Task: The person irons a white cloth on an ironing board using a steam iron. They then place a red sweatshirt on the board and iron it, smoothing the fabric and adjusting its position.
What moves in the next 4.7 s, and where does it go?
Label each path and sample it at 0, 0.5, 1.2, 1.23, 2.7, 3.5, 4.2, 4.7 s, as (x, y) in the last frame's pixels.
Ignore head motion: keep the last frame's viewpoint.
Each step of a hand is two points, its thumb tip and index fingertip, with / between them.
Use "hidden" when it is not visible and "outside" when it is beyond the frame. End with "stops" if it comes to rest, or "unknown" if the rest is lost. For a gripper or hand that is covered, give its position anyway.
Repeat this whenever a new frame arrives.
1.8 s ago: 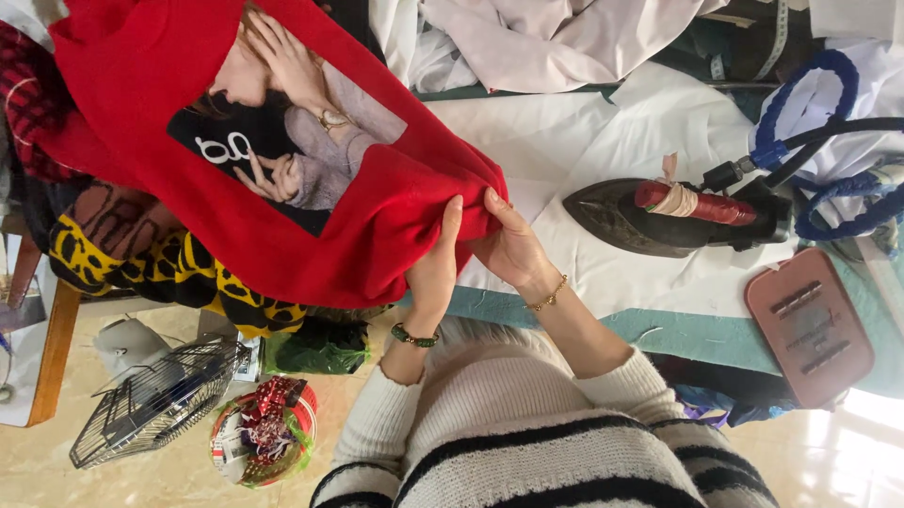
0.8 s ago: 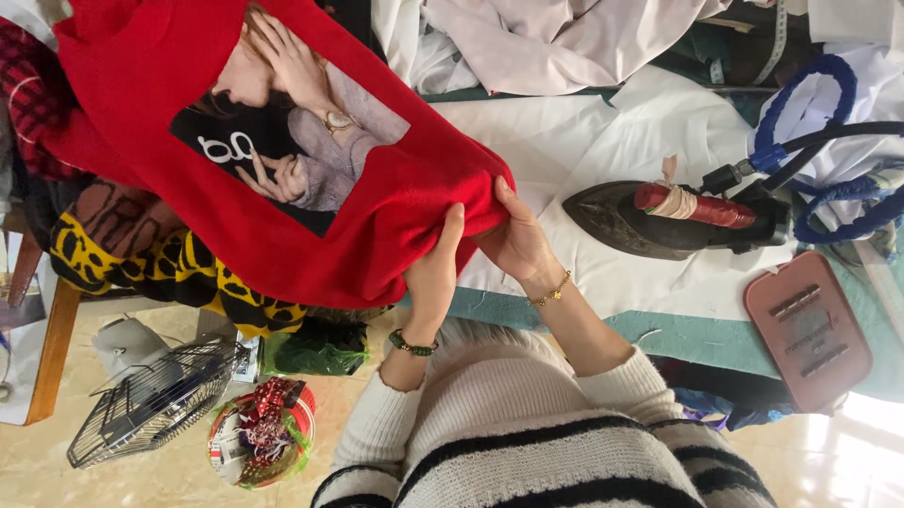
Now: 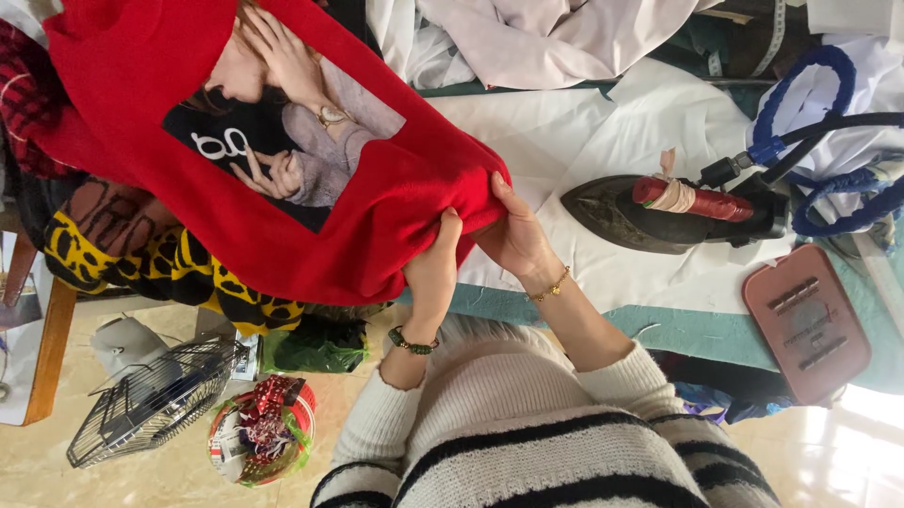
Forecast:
red sweatshirt with photo print: (287, 144) (288, 143) (287, 138) (288, 138) (303, 145) (299, 149) (245, 158) (251, 158)
left hand: (457, 207)/(432, 200) (461, 203)/(428, 198) (474, 217)/(454, 218) (474, 218)/(455, 219) (429, 251)/(422, 233) (292, 253)/(260, 282) (191, 283)/(173, 291) (250, 307)/(242, 302)
right hand: (492, 166)/(465, 171) (515, 164)/(479, 170) (492, 183)/(508, 180) (492, 181)/(510, 179) (553, 165)/(535, 165) (403, 133)/(409, 132) (420, 98)/(427, 103) (434, 63)/(429, 59)

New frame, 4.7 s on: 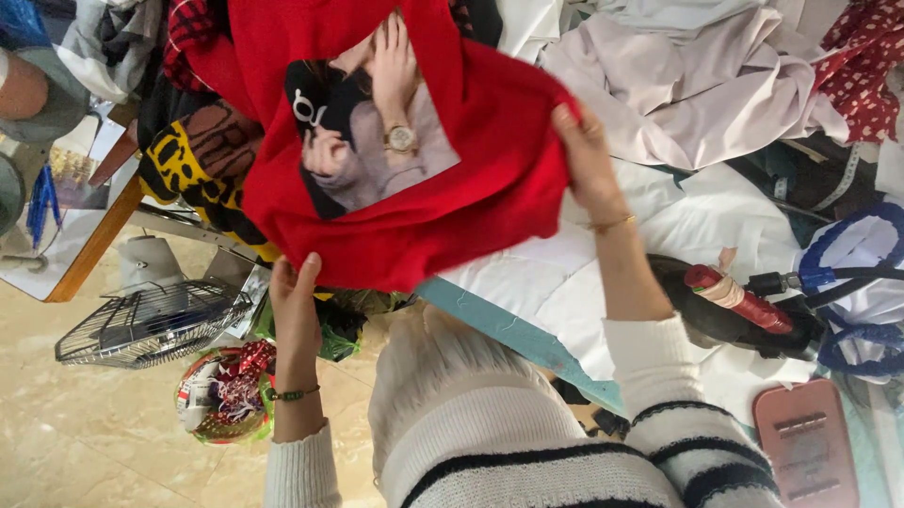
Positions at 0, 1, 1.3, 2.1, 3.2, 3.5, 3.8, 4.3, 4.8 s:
red sweatshirt with photo print: (360, 130) (390, 146) stops
steam iron with red handle: (718, 308) (718, 308) (718, 308) (718, 308) (714, 301) (714, 299) (714, 299) (677, 288) (630, 225)
left hand: (315, 259)/(306, 252) (406, 316)/(388, 308) (402, 307)/(378, 302) (495, 304)/(497, 254) (576, 259)/(586, 208) (568, 263)/(574, 218) (556, 319)/(562, 272) (528, 327)/(529, 276) (509, 186)/(528, 170)
right hand: (551, 104)/(546, 99) (573, 170)/(582, 162) (566, 189)/(590, 166) (552, 369)/(547, 321) (680, 303)/(714, 273) (680, 305)/(707, 278) (679, 300)/(712, 276) (651, 276)/(679, 243) (604, 189)/(640, 180)

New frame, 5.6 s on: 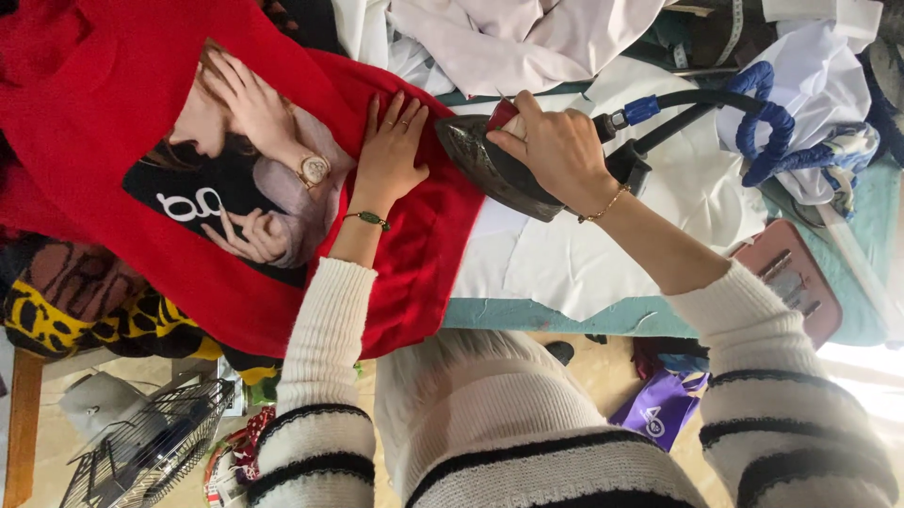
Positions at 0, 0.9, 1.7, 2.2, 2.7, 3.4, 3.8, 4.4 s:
steam iron with red handle: (534, 162) (533, 166) (538, 173) (538, 175) (538, 177) (543, 176) (542, 177) (555, 189)
left hand: (424, 167)/(424, 107) (480, 258)/(488, 222) (501, 328)/(503, 288) (500, 329)/(501, 289) (499, 329)/(499, 288) (501, 327)/(502, 287) stops
right hand: (491, 136)/(527, 111) (490, 153)/(523, 121) (493, 159)/(524, 124) (498, 155)/(524, 129) (496, 158)/(525, 129) (499, 160)/(528, 127) (500, 162)/(530, 129) (513, 175)/(543, 143)

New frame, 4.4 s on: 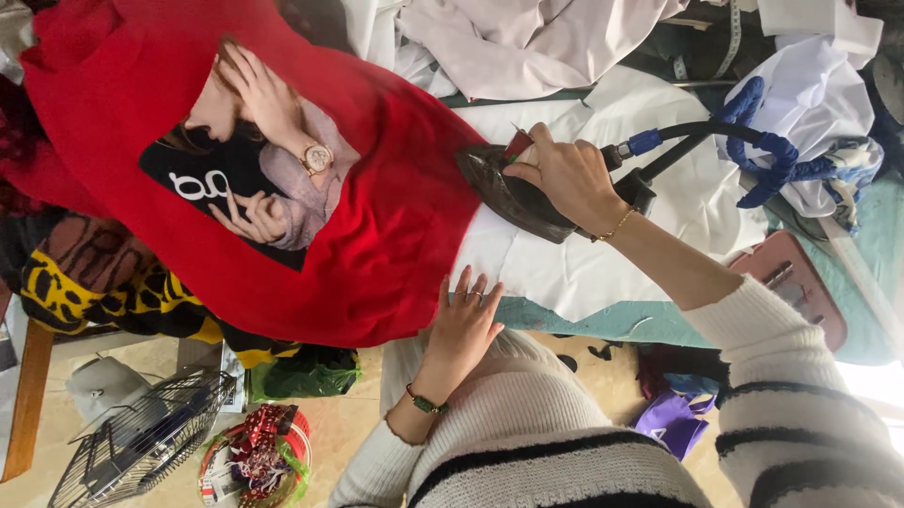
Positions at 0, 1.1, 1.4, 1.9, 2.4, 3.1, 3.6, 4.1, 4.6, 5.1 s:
steam iron with red handle: (548, 189) (643, 215) (646, 197) (648, 223) (651, 210) (652, 213) stops
left hand: (500, 325)/(500, 286) (527, 282)/(520, 235) (516, 270)/(498, 222) (511, 211)/(486, 165) (510, 179)/(471, 141) (521, 190)/(490, 161) (498, 175)/(476, 159) (504, 174)/(495, 172) (515, 199)/(503, 163) (501, 212)/(497, 186)
right hand: (507, 174)/(538, 144) (606, 227)/(625, 190) (608, 202)/(624, 171) (619, 228)/(634, 201) (620, 199)/(645, 180) (622, 194)/(646, 180) (625, 195)/(648, 181) (632, 193)/(648, 173) (631, 194)/(647, 177) (485, 156)/(485, 126)

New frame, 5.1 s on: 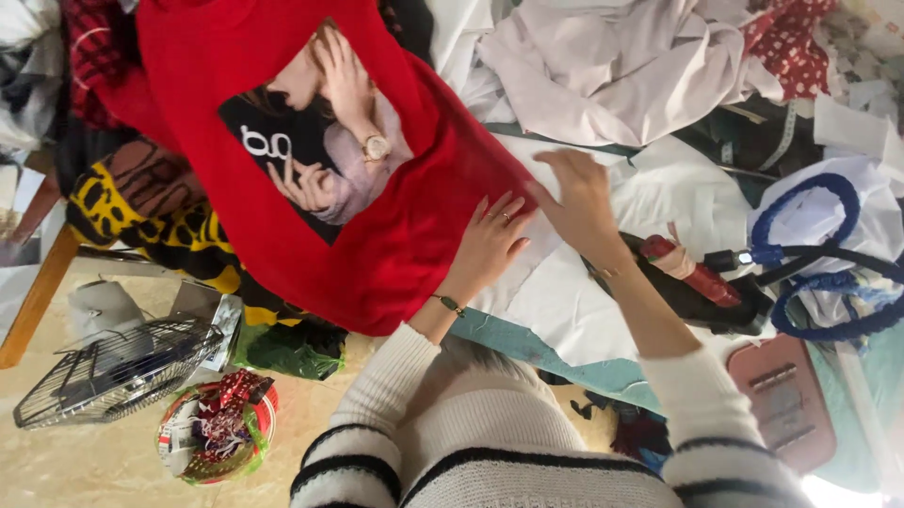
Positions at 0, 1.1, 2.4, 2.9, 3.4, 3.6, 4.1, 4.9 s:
left hand: (529, 241)/(531, 216) (480, 200)/(509, 211) (509, 201)/(495, 202) (497, 225)/(489, 242) (497, 243)/(505, 222) (488, 244)/(493, 224) (530, 202)/(513, 215) (495, 209)/(511, 200)
right hand: (530, 184)/(537, 156) (500, 183)/(513, 147) (527, 181)/(527, 146) (541, 169)/(537, 139) (521, 207)/(542, 190) (522, 199)/(542, 185) (560, 198)/(556, 192) (525, 208)/(542, 199)

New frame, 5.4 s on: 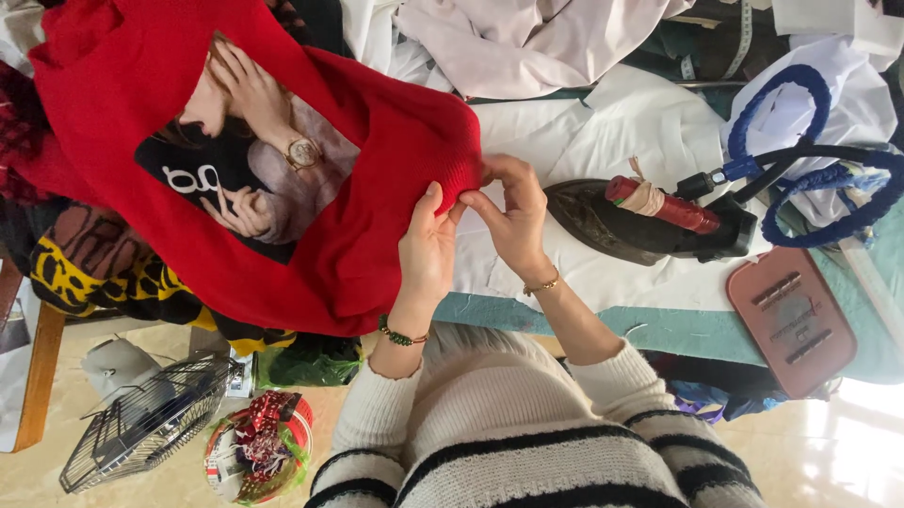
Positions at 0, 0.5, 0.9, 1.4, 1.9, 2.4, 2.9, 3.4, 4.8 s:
left hand: (437, 188)/(455, 172) (439, 181)/(452, 170) (450, 183)/(456, 171) (459, 202)/(460, 184) (465, 183)/(467, 184) (460, 177)/(451, 181) (471, 203)/(464, 208) (466, 207)/(457, 205) (426, 197)/(425, 179)
right hand: (461, 194)/(478, 170) (462, 200)/(476, 191) (509, 174)/(489, 179) (474, 164)/(488, 153) (505, 141)/(490, 158) (480, 162)/(467, 169) (504, 145)/(485, 164) (506, 137)/(486, 157) (520, 133)/(501, 151)

